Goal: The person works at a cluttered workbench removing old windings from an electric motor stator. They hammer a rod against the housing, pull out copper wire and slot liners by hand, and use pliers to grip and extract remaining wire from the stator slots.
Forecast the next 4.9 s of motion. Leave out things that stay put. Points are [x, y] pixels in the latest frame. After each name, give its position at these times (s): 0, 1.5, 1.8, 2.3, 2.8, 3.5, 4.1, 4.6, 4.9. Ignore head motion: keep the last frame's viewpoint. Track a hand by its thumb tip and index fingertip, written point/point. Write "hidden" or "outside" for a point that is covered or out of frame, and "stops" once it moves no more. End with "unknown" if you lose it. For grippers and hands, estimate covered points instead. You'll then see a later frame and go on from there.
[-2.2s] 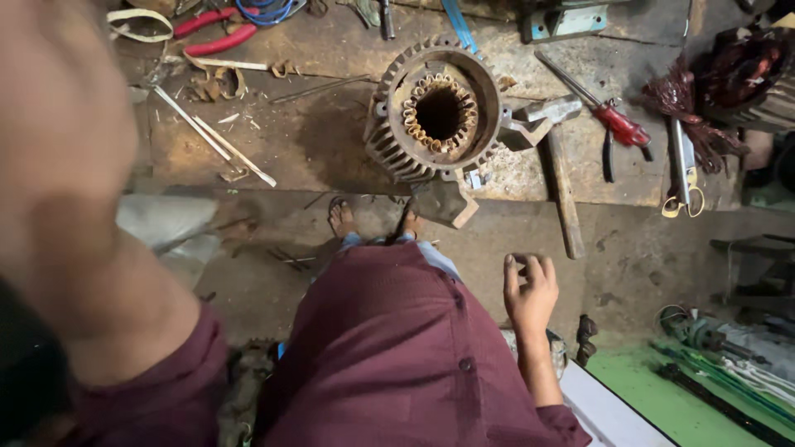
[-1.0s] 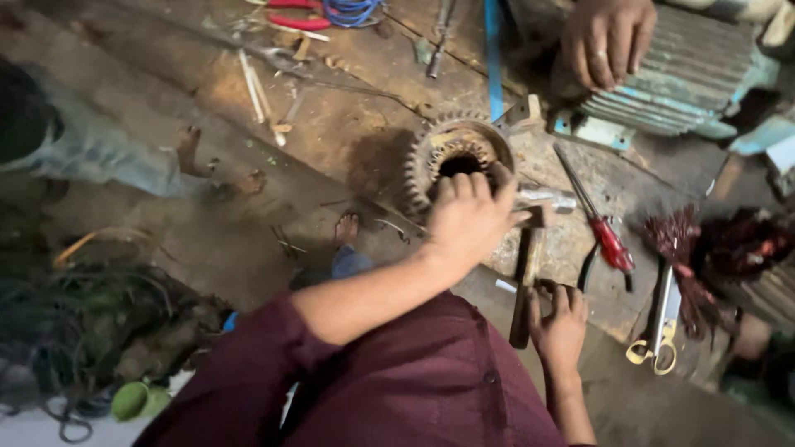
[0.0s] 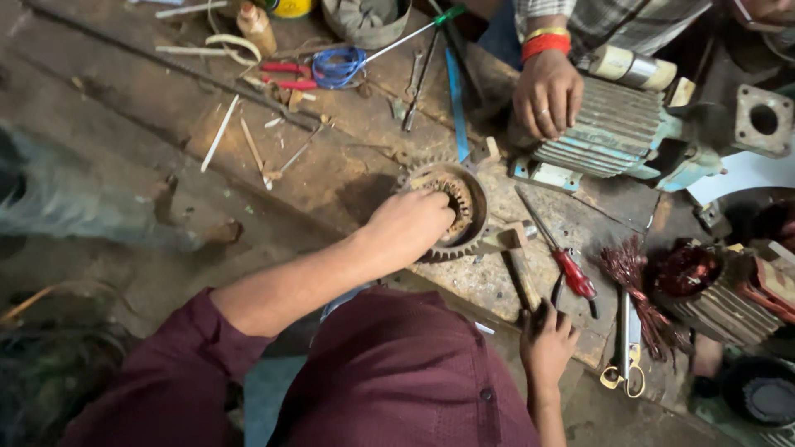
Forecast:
finned motor stator housing: [443, 209] [441, 226] [438, 215] stops
white slot liner strip with brown stain: hidden hidden hidden hidden hidden hidden hidden [389, 206] [200, 123]
left hand: [442, 232]/[438, 227] [416, 277]/[427, 242] [429, 257]/[435, 231] [442, 239]/[444, 233] [439, 242]/[436, 240] [206, 204]/[196, 207] [436, 218]/[417, 184] [370, 179]/[356, 170] [202, 145]/[175, 132]
right hand: [527, 309]/[548, 292] [464, 387]/[482, 385] [478, 375]/[495, 371] [497, 366]/[510, 361] [517, 358]/[528, 349] [537, 337]/[545, 327] [518, 339]/[527, 330] [487, 347]/[498, 340] [472, 341]/[482, 334]

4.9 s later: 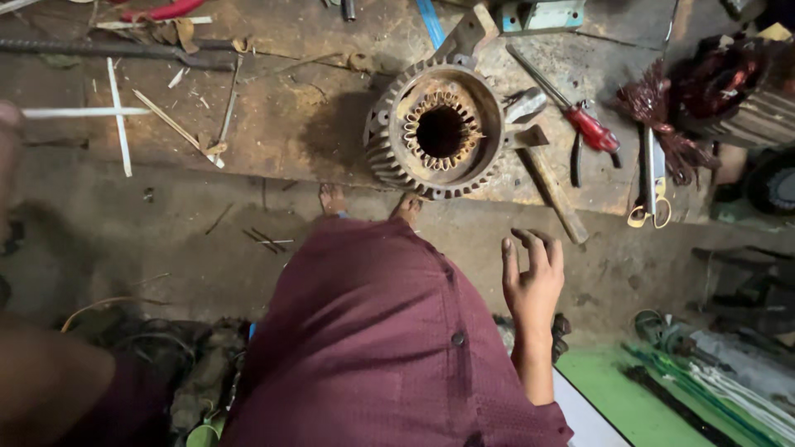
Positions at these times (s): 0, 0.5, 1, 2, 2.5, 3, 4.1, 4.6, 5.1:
green-handled long-nose pliers: hidden hidden hidden outside outside [387, 181] [556, 200] [612, 238] [523, 171]
white slot liner strip with brown stain: [81, 112] [158, 66] [158, 88] stops
tan slot liner strip: hidden hidden hidden hidden hidden hidden [500, 126] [567, 120] [567, 120]
white slot liner strip: hidden hidden hidden hidden hidden hidden [507, 139] [579, 131] [579, 131]
left hand: [105, 161]/[56, 157] [192, 143]/[158, 131] [247, 109]/[216, 93] [3, 137]/outside [80, 61]/[23, 24] [373, 179]/[359, 149] [349, 143]/[333, 113] [358, 143]/[348, 118] [343, 157]/[338, 136]
right hand: [508, 241]/[517, 230] [494, 242]/[505, 230] [510, 263]/[521, 253] [535, 207]/[543, 205] [521, 218]/[529, 209] [393, 266]/[442, 190] [552, 229]/[567, 191] [616, 269]/[629, 228] [579, 215]/[538, 157]

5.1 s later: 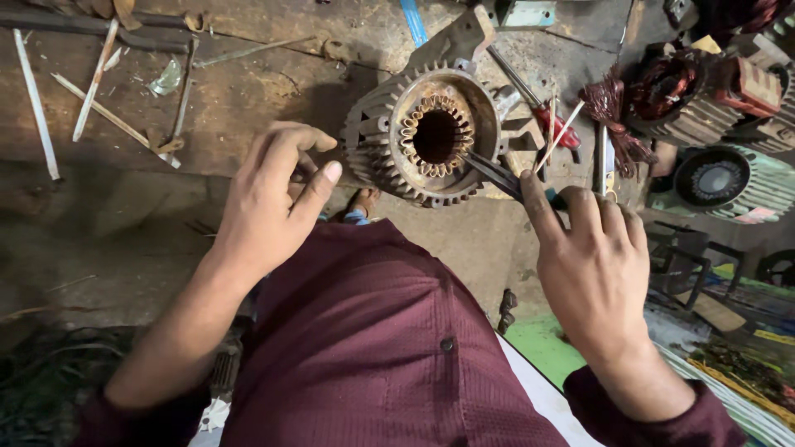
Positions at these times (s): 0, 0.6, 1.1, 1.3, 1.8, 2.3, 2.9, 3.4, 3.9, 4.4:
green-handled long-nose pliers: [512, 185] [537, 222] [565, 236] [504, 206] [509, 195] [496, 196] [532, 205] [545, 248] [500, 196] [501, 187]
browned slot liner strip: hidden [483, 159] [471, 99] [261, 128] [341, 153] [445, 150] [415, 160] [369, 151] [298, 154] [376, 158]
left hand: [333, 169]/[326, 146] [366, 175]/[351, 138] [486, 122]/[485, 122] [228, 20]/[249, 49] [364, 166]/[361, 143] [441, 166]/[446, 136] [416, 174]/[417, 150] [383, 145]/[386, 144] [304, 165]/[302, 161] [378, 173]/[367, 165]
right hand: [561, 227]/[526, 172] [532, 252]/[544, 218] [565, 254]/[573, 212] [541, 240]/[523, 197] [544, 230]/[527, 186] [545, 233]/[519, 188] [538, 235]/[537, 191] [553, 272]/[560, 231] [562, 240]/[518, 190] [559, 220]/[515, 172]

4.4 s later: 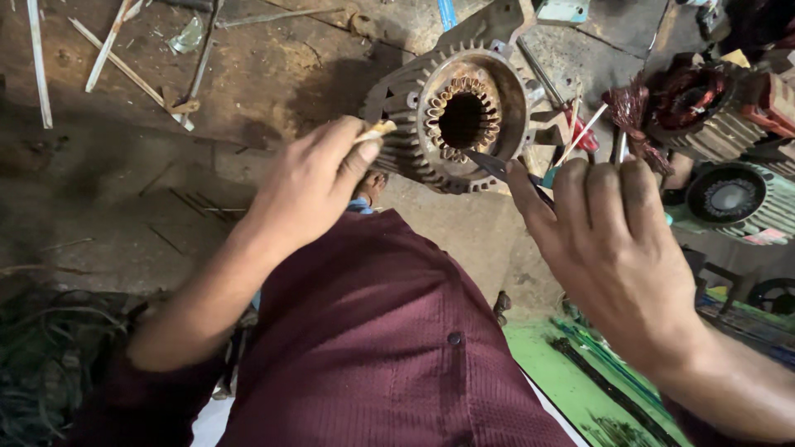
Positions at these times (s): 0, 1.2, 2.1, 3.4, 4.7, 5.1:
green-handled long-nose pliers: [509, 174] [478, 163] [485, 160] [514, 181] [467, 155] [458, 154]
browned slot liner strip: [375, 132] [333, 123] [258, 27] [399, 117] [318, 104] [337, 104]
stained cream slot liner strip: hidden hidden outside [376, 168] [294, 93] [316, 94]
left hand: [375, 148]/[365, 139] [344, 133]/[336, 113] [280, 42]/[284, 50] [410, 118]/[426, 74] [312, 131]/[317, 138] [328, 130]/[334, 138]
right hand: [569, 216]/[526, 158] [524, 205]/[489, 152] [524, 199]/[511, 157] [526, 212]/[530, 164] [509, 210]/[483, 150] [493, 209]/[472, 150]

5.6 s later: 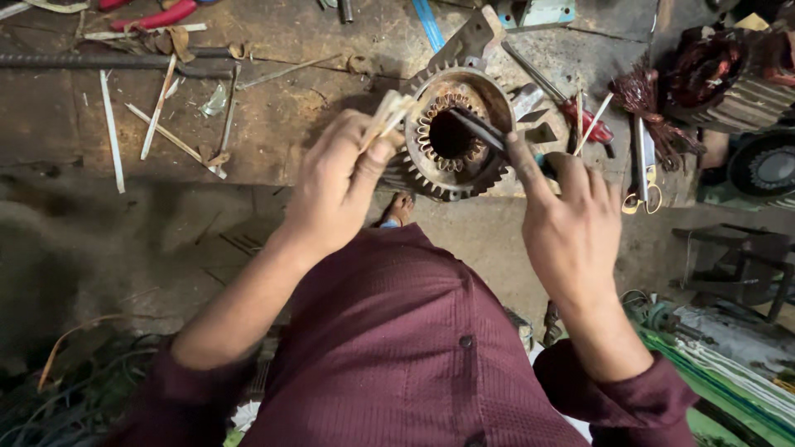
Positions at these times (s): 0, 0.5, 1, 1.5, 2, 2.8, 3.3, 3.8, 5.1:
green-handled long-nose pliers: [497, 139] [474, 132] [588, 219] [528, 149] [505, 136] [519, 137] [496, 132] [548, 150] hidden
browned slot liner strip: [395, 118] [350, 127] [350, 171] hidden hidden hidden hidden hidden hidden
stained cream slot liner strip: [379, 118] [332, 126] [298, 100] [255, 77] hidden hidden hidden hidden hidden
long pale slot liner strip: hidden hidden [427, 135] [416, 200] hidden hidden hidden hidden hidden
stained slot liner strip: hidden hidden hidden hidden hidden hidden hidden [473, 97] [237, 285]
left hand: [386, 142]/[388, 142] [344, 149]/[351, 153] [326, 104]/[333, 89] [281, 107]/[273, 118] [313, 175]/[290, 130] [314, 221]/[288, 169] [350, 199]/[340, 164] [437, 157]/[440, 103] [277, 290]/[259, 289]
right hand: [547, 190]/[516, 139] [521, 190]/[490, 132] [585, 271]/[602, 207] [564, 203]/[556, 157] [548, 193]/[519, 134] [563, 179]/[536, 128] [539, 186]/[512, 129] [548, 184]/[559, 143] outside

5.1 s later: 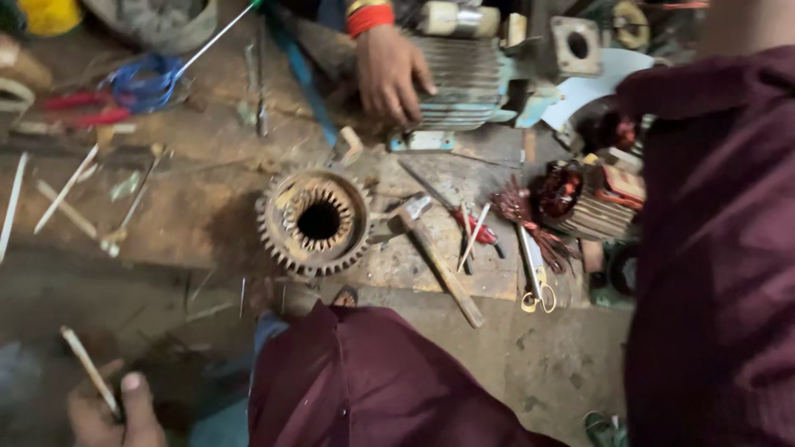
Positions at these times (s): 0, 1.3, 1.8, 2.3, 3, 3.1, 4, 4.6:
green-handled long-nose pliers: hidden [356, 228] [341, 227] [341, 232] [394, 286] [317, 316] [392, 278] [388, 287]
long cream slot liner strip: hidden hidden hidden hidden [259, 228] [210, 266] hidden hidden
left hand: [135, 379]/[119, 378] [282, 230]/[265, 200] [257, 245]/[252, 223] [238, 247]/[237, 226] [235, 247]/[196, 174] [224, 276]/[243, 208] [231, 239]/[232, 246] [310, 246]/[305, 232]
right hand: [592, 26]/[597, 15] [403, 253]/[376, 224] [392, 259]/[345, 220] [393, 272]/[355, 228] [391, 317]/[390, 273] [335, 352]/[327, 299] [415, 294]/[399, 267] [388, 310]/[402, 295]

